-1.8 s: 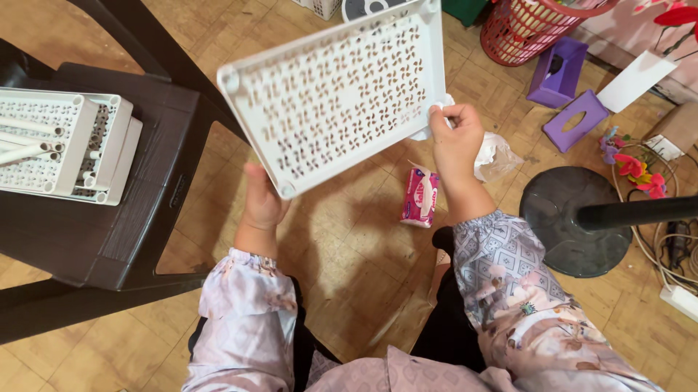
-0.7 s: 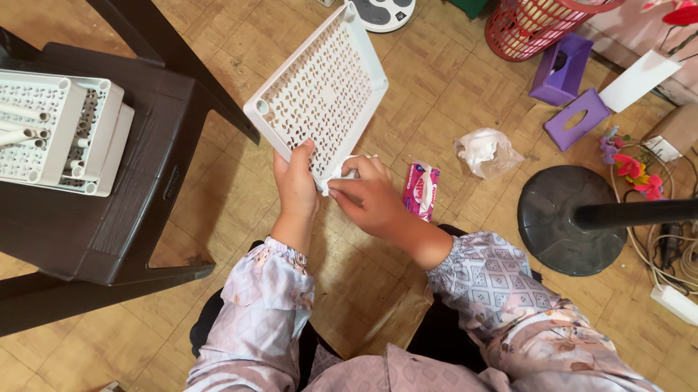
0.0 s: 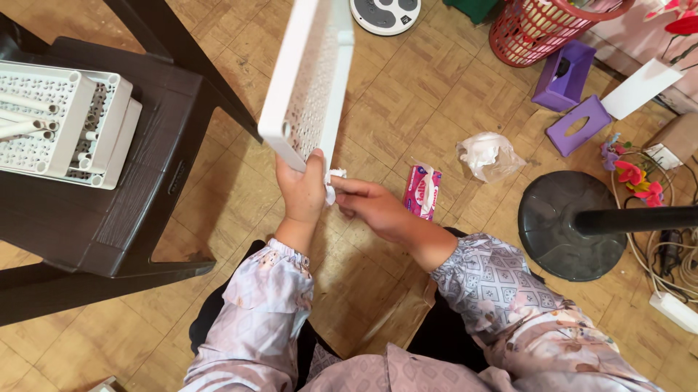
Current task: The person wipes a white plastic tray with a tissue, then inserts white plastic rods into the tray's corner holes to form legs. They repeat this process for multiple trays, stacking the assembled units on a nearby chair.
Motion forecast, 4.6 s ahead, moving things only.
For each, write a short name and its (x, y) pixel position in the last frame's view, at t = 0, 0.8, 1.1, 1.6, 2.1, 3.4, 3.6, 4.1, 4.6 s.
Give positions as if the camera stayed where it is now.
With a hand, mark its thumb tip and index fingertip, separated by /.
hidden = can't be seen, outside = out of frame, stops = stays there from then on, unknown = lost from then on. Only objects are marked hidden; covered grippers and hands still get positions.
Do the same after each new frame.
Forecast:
white perforated plastic tray: (314, 76) (328, 78) (313, 84) (294, 104) (307, 88) (285, 70) (278, 70) (293, 83) (331, 101)
crumpled white tissue: (333, 185) (337, 192) (350, 163) (368, 151) (386, 135) (342, 181) (354, 159) (418, 101) (466, 76)
left hand: (316, 152)/(300, 125) (319, 150)/(307, 127) (310, 140)/(291, 118) (237, 115)/(288, 112) (294, 154)/(292, 116) (320, 166)/(287, 123) (319, 165)/(289, 125) (191, 181)/(241, 113) (254, 159)/(256, 116)
right hand: (336, 203)/(324, 181) (343, 205)/(331, 185) (340, 202)/(336, 181) (381, 190)/(370, 186) (385, 166)/(384, 158) (341, 201)/(330, 185) (346, 203)/(332, 180) (402, 150)/(401, 140) (437, 116)/(439, 103)

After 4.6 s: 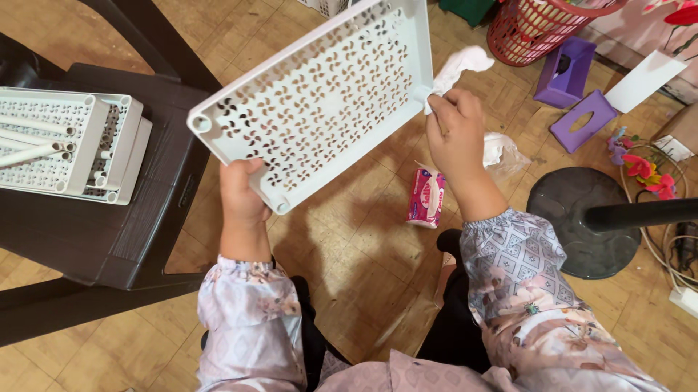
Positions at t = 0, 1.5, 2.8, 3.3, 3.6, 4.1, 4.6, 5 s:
white perforated plastic tray: (325, 105) (308, 83) (346, 89) (344, 104) (359, 104) (356, 102) (351, 106) (350, 104)
crumpled white tissue: (456, 72) (347, 162) (349, 182) (368, 142) (376, 158) (367, 156) (374, 155) (377, 152)
left hand: (253, 164)/(254, 123) (304, 157)/(299, 137) (332, 169)/(330, 147) (316, 164)/(318, 144) (330, 166)/(332, 149) stops
right hand: (430, 113)/(431, 101) (353, 193)/(337, 179) (351, 187)/(351, 178) (362, 173)/(357, 166) (349, 178)/(350, 172) (350, 169)/(354, 163) (344, 180)/(350, 174) (345, 176)/(352, 170)

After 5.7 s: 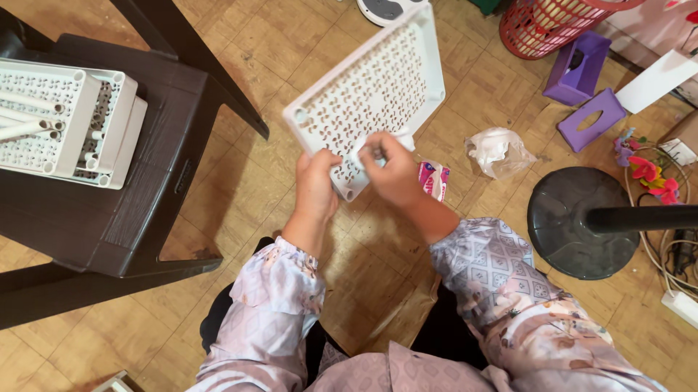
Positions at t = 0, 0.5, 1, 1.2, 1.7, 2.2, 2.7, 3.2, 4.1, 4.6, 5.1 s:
white perforated plastic tray: (369, 96) (370, 104) (365, 105) (366, 105) (367, 91) (386, 103) (443, 152) (441, 153) (419, 145) stops
crumpled white tissue: (386, 146) (396, 146) (390, 139) (391, 141) (397, 121) (406, 144) (424, 148) (439, 154) (426, 120) (412, 120) (426, 123)
left hand: (333, 155)/(337, 139) (328, 148)/(335, 137) (325, 152)/(328, 140) (325, 153)/(329, 141) (316, 144)/(322, 126) (293, 143)/(331, 125) (356, 163)/(371, 148) (360, 161)/(375, 148) (351, 157)/(361, 140) (358, 158)/(367, 143) (359, 156)/(367, 142)
right hand: (361, 155)/(363, 145) (351, 172)/(352, 162) (350, 176)/(357, 173) (349, 175)/(354, 171) (402, 115)/(403, 107) (351, 177)/(350, 172) (363, 152)/(371, 148) (374, 133)/(380, 132) (424, 97)/(426, 102) (411, 107)/(414, 110) (421, 102)/(423, 107)

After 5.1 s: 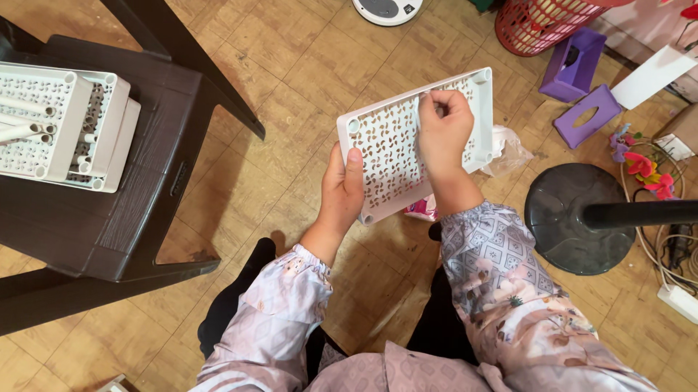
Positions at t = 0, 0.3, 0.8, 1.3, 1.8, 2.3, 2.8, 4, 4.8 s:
white perforated plastic tray: (412, 144) (419, 142) (415, 120) (415, 114) (428, 137) (398, 95) (389, 92) (493, 61) (524, 52)
crumpled white tissue: (423, 120) (404, 117) (407, 141) (412, 135) (471, 102) (384, 137) (378, 126) (434, 132) (485, 167)
left hand: (355, 154)/(363, 139) (348, 151)/(358, 136) (327, 144)/(338, 130) (316, 143)/(328, 126) (345, 151)/(352, 137) (312, 146)/(317, 127) (313, 145)/(320, 126) (360, 128)/(358, 116) (400, 121)/(399, 116)
right hand: (417, 98)/(420, 103) (392, 113)/(398, 117) (360, 160)/(363, 157) (412, 138)/(411, 124) (444, 116)/(458, 85) (370, 163)/(381, 128) (365, 168)/(370, 122) (441, 132)/(435, 124) (500, 160)/(500, 157)

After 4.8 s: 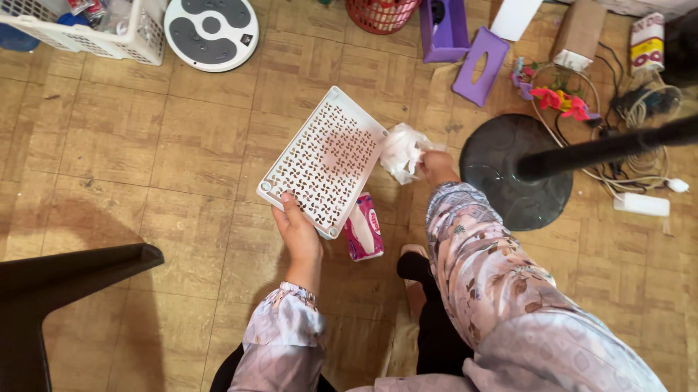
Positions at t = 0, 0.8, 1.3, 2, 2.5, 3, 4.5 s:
white perforated plastic tray: (325, 161) outside hidden hidden hidden hidden hidden
left hand: (283, 198)/(284, 186) (168, 249)/(155, 230) outside outside outside outside (81, 358)/(38, 355)
right hand: (418, 149)/(417, 145) (356, 127)/(368, 124) (77, 308)/(88, 311) outside outside outside (146, 228)/(140, 218)

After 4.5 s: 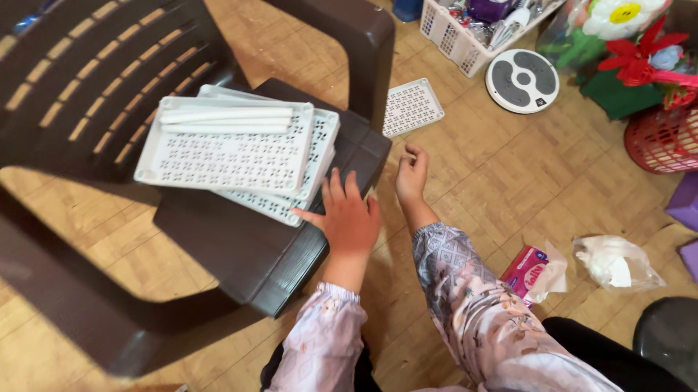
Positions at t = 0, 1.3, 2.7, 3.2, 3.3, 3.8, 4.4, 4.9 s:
white perforated plastic tray: (410, 107) (406, 131) (188, 195) (180, 200) (190, 189) (172, 167) stops
white perforated plastic tray: (224, 147) (224, 147) (224, 147) (224, 147) (224, 147) (224, 147) (194, 202) (171, 213)
white perforated plastic tray: (316, 147) (316, 147) (316, 147) (316, 147) (316, 147) (304, 130) (300, 139) (266, 178)
white perforated plastic tray: (278, 207) (278, 207) (278, 207) (278, 207) (278, 207) (271, 221) (216, 241) (216, 241)
left hand: (371, 200)/(354, 176) (386, 67)/(390, 61) (233, 230)/(214, 207) (221, 210)/(210, 197) (222, 207)/(214, 195) (259, 196)/(218, 199) (199, 219)/(165, 214) (186, 234)/(142, 225)
right hand: (405, 156)/(408, 147) (407, 158)/(406, 157) (323, 121)/(316, 111) (323, 178)/(322, 170) (327, 151)/(334, 140) (310, 129)/(321, 128) (311, 139)/(325, 131) (284, 181)/(298, 175)

